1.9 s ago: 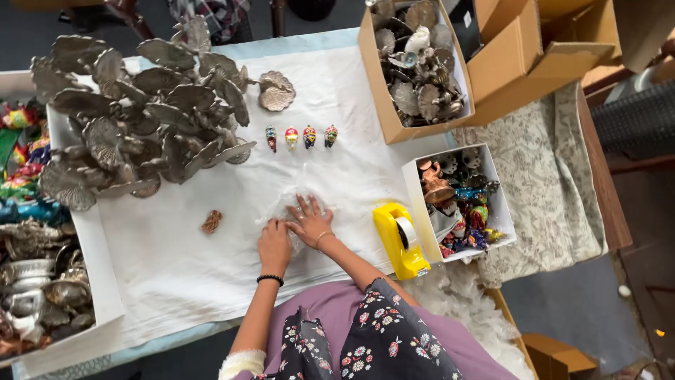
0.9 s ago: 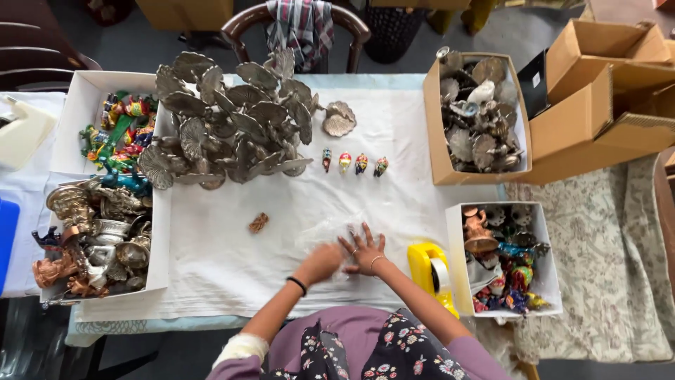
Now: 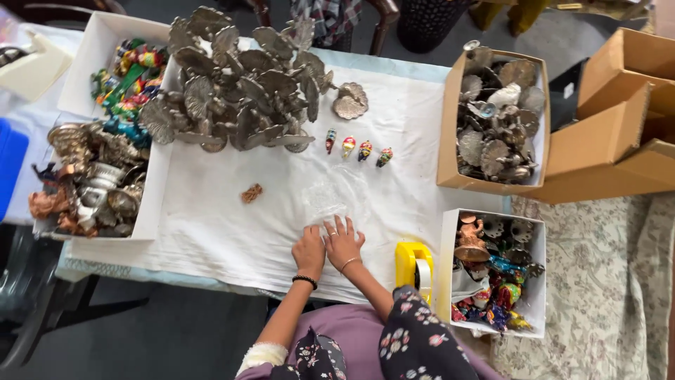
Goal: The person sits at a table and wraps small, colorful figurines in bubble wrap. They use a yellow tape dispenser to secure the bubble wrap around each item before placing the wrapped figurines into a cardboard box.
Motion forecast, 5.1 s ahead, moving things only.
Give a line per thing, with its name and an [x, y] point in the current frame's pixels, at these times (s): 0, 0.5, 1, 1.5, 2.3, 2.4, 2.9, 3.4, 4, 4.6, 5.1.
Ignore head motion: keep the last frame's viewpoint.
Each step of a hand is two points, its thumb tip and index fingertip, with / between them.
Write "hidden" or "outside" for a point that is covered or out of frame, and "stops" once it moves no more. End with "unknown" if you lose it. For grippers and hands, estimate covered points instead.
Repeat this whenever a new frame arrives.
clear bubble wrap sheet: [330, 209] [324, 214] [322, 220] [328, 237] [327, 227] [331, 233] [328, 233] [319, 223] [305, 209] [300, 204] [316, 209]
left hand: [317, 237]/[315, 228] [310, 211]/[310, 215] [303, 196]/[307, 206] [333, 225]/[342, 215] [322, 244]/[328, 228] [328, 218]/[331, 204] [337, 207]/[337, 206] [328, 198]/[330, 201] [303, 188]/[307, 176] [289, 211]/[283, 188] [311, 238]/[307, 199]
right hand: [327, 240]/[324, 224] [313, 254]/[321, 228] [317, 259]/[325, 232] [336, 281]/[321, 248] [327, 254]/[332, 229] [326, 257]/[332, 232] [344, 225]/[347, 209] [330, 205]/[335, 207] [311, 210]/[312, 208] [315, 212]/[330, 174] [314, 232]/[347, 195]

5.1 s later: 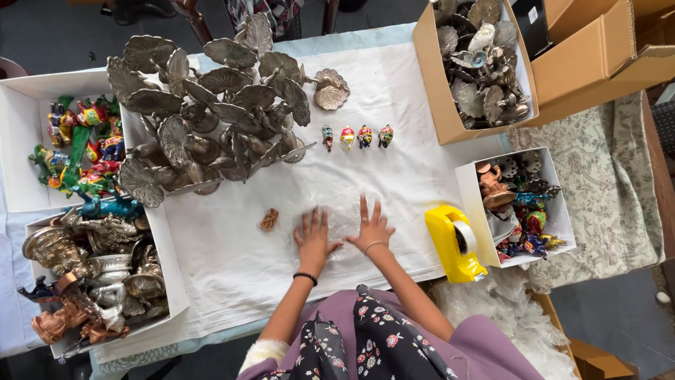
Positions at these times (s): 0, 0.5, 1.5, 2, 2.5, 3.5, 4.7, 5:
clear bubble wrap sheet: [337, 217] [336, 233] [335, 231] [328, 231] [331, 227] [389, 222] [362, 232] [368, 231]
left hand: [342, 246]/[324, 211] [322, 207]/[315, 192] [315, 195]/[312, 199] [283, 200]/[290, 203] [247, 216]/[252, 211] [210, 255]/[207, 252] [342, 218]/[313, 200] [356, 236]/[342, 222]
right hand: [344, 240]/[363, 193] [339, 216]/[351, 210] [342, 201]/[340, 202] [347, 199]/[345, 199] [386, 198]/[385, 200] [416, 208]/[416, 215] [389, 219]/[393, 208] [394, 212]/[396, 204]

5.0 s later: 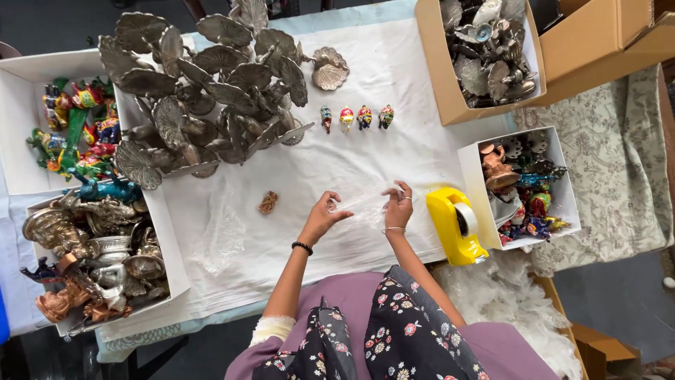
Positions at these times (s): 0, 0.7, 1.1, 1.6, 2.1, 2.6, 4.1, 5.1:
dark painted elephant figurine: [386, 116] [386, 116] [386, 116] [386, 116] [386, 116] [386, 116] [350, 178] [344, 202]
clear bubble wrap sheet: [364, 208] [347, 209] [332, 212] [330, 214] [331, 211] [328, 219] [329, 220] [342, 216]
left hand: [351, 213]/[339, 199] [343, 225]/[339, 206] [347, 223]/[339, 214] [344, 241]/[340, 238] [332, 233]/[331, 226] [335, 250]/[329, 231] [358, 219]/[347, 191] [348, 228]/[330, 200]
right hand: [391, 188]/[393, 180] [355, 203]/[350, 184] [347, 202]/[344, 196] [341, 203]/[340, 198] [357, 221]/[354, 218] [343, 213]/[341, 210] [358, 189]/[356, 179] [357, 203]/[354, 195]

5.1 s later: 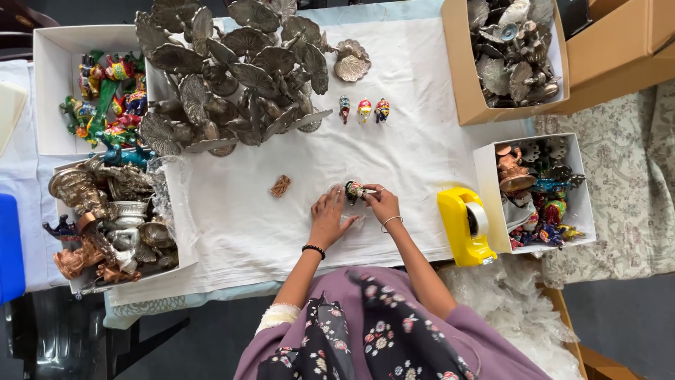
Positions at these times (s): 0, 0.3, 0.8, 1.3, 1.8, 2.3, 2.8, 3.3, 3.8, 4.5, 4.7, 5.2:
dark painted elephant figurine: [354, 191] [355, 195] [355, 194] [351, 194] [359, 194] [347, 193] [350, 197] [347, 200] stops
clear bubble wrap sheet: [351, 205] [357, 206] [357, 200] [343, 202] [360, 193] [349, 193] [347, 193] [347, 198] stops
left hand: [356, 218]/[340, 188] [354, 209]/[344, 188] [354, 212]/[336, 189] [328, 231]/[334, 224] [367, 182]/[368, 175] [350, 205]/[347, 181] [338, 184]/[341, 189] [337, 180]/[333, 188] [333, 188]/[330, 194] [349, 216]/[347, 195] [345, 214]/[344, 195] [348, 207]/[338, 194]
right hand: [367, 194]/[364, 185] [367, 207]/[368, 186] [387, 181]/[389, 177] [364, 200]/[357, 196] [375, 191]/[372, 186] [359, 193]/[363, 190] [356, 208]/[359, 188] [360, 202]/[365, 191] [359, 207]/[353, 197] [358, 205]/[352, 195] [357, 206]/[348, 194] [360, 204]/[345, 190]

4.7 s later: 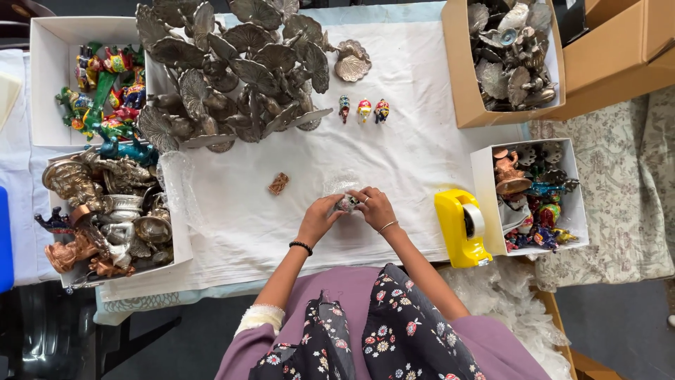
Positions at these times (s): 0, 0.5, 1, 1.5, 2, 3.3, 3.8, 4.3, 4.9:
dark painted elephant figurine: [347, 203] [345, 201] [349, 200] [349, 200] [349, 200] [349, 200] [349, 196] [349, 175] [354, 169]
clear bubble wrap sheet: [345, 195] [345, 199] [345, 200] [349, 200] [348, 201] [349, 201] [352, 191] [349, 175] [356, 169]
left hand: [344, 213]/[344, 194] [347, 206]/[338, 193] [335, 219]/[316, 200] [328, 214]/[322, 210] [327, 214]/[321, 210] [328, 215]/[320, 209] [328, 210]/[322, 205] [328, 164]/[322, 167] [341, 191]/[333, 166]
right hand: [356, 206]/[347, 194] [358, 204]/[345, 190] [369, 203]/[370, 187] [376, 208]/[370, 196] [382, 179]/[381, 183] [371, 214]/[374, 201] [375, 199]/[379, 196] [375, 168]/[379, 167] [381, 177]/[394, 156]

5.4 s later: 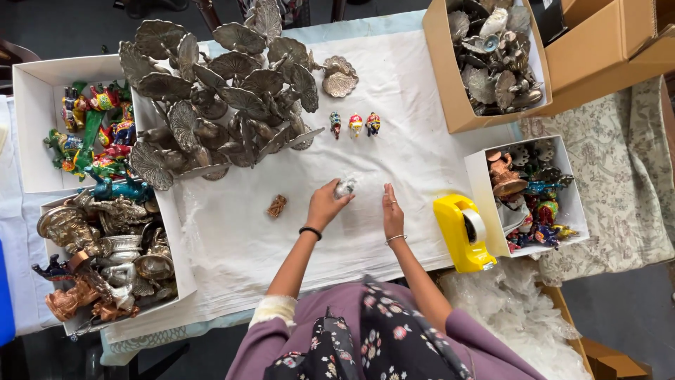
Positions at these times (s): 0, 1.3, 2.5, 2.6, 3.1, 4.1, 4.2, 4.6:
dark painted elephant figurine: [344, 189] [338, 216] [306, 216] [308, 216] [313, 215] [315, 216] [317, 215] [326, 204]
clear bubble wrap sheet: [345, 188] [338, 217] [308, 218] [309, 218] [315, 218] [316, 218] [319, 217] [327, 208]
left hand: [351, 197]/[338, 178] [333, 207]/[342, 204] [301, 206]/[308, 205] [302, 206]/[308, 204] [306, 205]/[312, 203] [311, 206]/[314, 205] [314, 206]/[317, 203] [328, 200]/[328, 195]
right hand: [387, 195]/[389, 182] [349, 193]/[350, 190] [486, 117]/[487, 119] [486, 109]/[488, 113] [488, 102]/[491, 109] [482, 105]/[483, 104] [477, 109]/[492, 100] [359, 175]/[357, 162]

